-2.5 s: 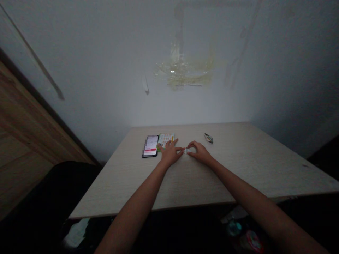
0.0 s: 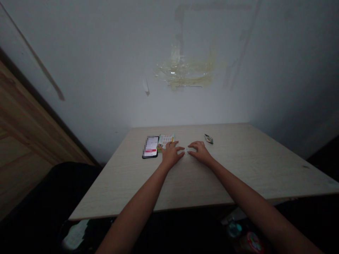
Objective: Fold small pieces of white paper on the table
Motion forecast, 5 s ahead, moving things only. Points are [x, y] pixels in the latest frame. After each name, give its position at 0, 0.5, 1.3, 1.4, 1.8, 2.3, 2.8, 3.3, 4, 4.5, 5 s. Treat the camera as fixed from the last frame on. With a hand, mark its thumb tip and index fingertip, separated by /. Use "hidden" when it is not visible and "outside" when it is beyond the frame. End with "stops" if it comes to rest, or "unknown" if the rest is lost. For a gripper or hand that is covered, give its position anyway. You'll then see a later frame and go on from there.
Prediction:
left hand: [184, 153]/[185, 149] [184, 152]/[184, 150] [185, 148]/[186, 149] [185, 148]/[186, 149] [185, 149]/[186, 149] [185, 149]/[185, 149] [184, 148]/[184, 148] [183, 148]/[184, 147] [180, 146]/[180, 146] [181, 149]/[182, 148] [185, 152]/[184, 148]
right hand: [189, 152]/[188, 147] [189, 153]/[188, 149] [189, 150]/[189, 149] [189, 150]/[189, 149] [189, 149]/[189, 149] [189, 149]/[189, 149] [189, 148]/[189, 148] [190, 147]/[190, 147] [194, 143]/[194, 145] [194, 145]/[193, 146] [193, 146]/[193, 147]

